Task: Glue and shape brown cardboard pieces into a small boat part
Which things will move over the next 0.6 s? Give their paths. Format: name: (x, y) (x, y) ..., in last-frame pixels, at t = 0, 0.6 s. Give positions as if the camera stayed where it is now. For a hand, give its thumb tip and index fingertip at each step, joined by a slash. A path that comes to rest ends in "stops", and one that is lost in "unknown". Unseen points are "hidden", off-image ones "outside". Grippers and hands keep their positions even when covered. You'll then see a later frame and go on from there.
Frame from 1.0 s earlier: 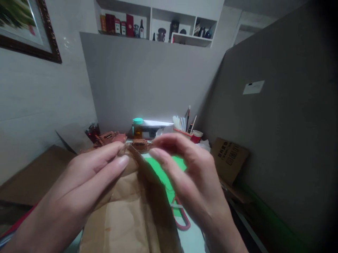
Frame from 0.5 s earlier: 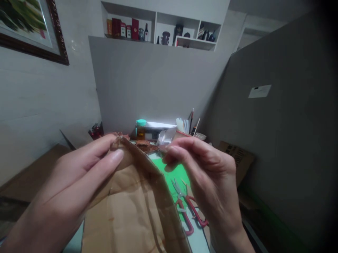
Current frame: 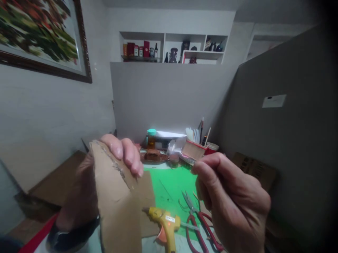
folded brown cardboard boat hull: (119, 207) (101, 218)
left hand: (92, 165)/(115, 158) (92, 172)/(97, 177)
right hand: (198, 164)/(198, 183) (173, 181)/(162, 193)

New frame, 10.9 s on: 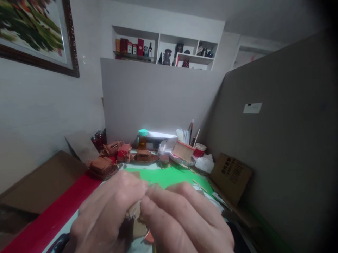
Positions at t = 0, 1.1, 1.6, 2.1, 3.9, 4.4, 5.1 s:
folded brown cardboard boat hull: (134, 213) (131, 191) (127, 206) (109, 223) (155, 207) (140, 206) (116, 204)
left hand: (130, 204)/(144, 193) (109, 172)/(123, 172) (124, 161)/(139, 164) (101, 153)/(104, 171) (126, 149)/(130, 149) (138, 164)/(148, 143) (132, 157)/(137, 159)
right hand: (169, 201)/(142, 214) (199, 188)/(188, 193) (142, 197)/(144, 162) (120, 217)/(119, 191) (140, 170)/(131, 206) unknown

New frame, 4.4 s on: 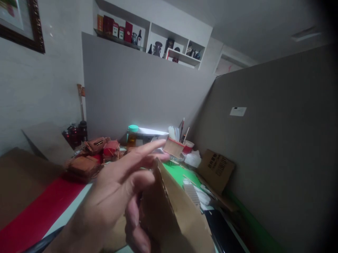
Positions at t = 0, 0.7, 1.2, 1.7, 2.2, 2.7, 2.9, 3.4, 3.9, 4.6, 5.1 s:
folded brown cardboard boat hull: (158, 216) (132, 220) (155, 193) (160, 211) (159, 213) (169, 223) (171, 223) (170, 226) (148, 202) (145, 202) (144, 199)
left hand: (157, 168)/(163, 144) (146, 160)/(149, 161) (152, 160)/(151, 152) (151, 165)/(147, 191) (151, 173)/(151, 195) (157, 176)/(152, 205) (173, 188)/(166, 205) (159, 183)/(156, 207) (142, 152)/(140, 177) (138, 153)/(136, 177) (134, 155)/(136, 178)

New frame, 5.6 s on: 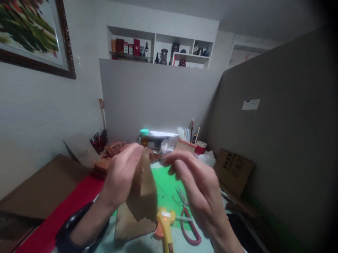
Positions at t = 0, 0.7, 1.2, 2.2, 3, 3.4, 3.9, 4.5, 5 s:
folded brown cardboard boat hull: (144, 188) (145, 180) (133, 200) (143, 227) outside (136, 246) outside outside (143, 246)
left hand: (144, 146)/(147, 161) (151, 156)/(145, 171) (141, 151)/(142, 153) (138, 185)/(133, 188) (134, 195)/(124, 210) (137, 193)/(142, 197) (145, 210)/(140, 226) (147, 226)/(142, 245) (149, 221)/(147, 233)
right hand: (176, 162)/(167, 168) (167, 191)/(178, 222) (167, 185)/(163, 192) (157, 213)/(153, 193) (150, 218)/(147, 201) (147, 220)/(141, 209) (149, 218)/(152, 231) (153, 235)/(152, 244) (154, 229)/(149, 231)

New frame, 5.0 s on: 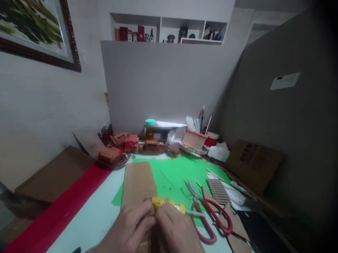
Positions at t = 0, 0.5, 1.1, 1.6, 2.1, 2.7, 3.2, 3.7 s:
folded brown cardboard boat hull: (148, 242) (145, 245) outside outside outside outside outside outside
left hand: (155, 215)/(153, 228) (151, 209)/(144, 230) (145, 197)/(139, 213) (145, 188)/(143, 201) (151, 198)/(155, 200) (154, 206)/(153, 188) (157, 221)/(153, 236) (155, 226)/(147, 246)
right hand: (160, 224)/(154, 225) (162, 214)/(156, 210) (171, 211)/(180, 231) (164, 203)/(162, 198) (160, 211)/(164, 224) (159, 214)/(161, 225) (160, 221)/(158, 224) (161, 227)/(158, 236)

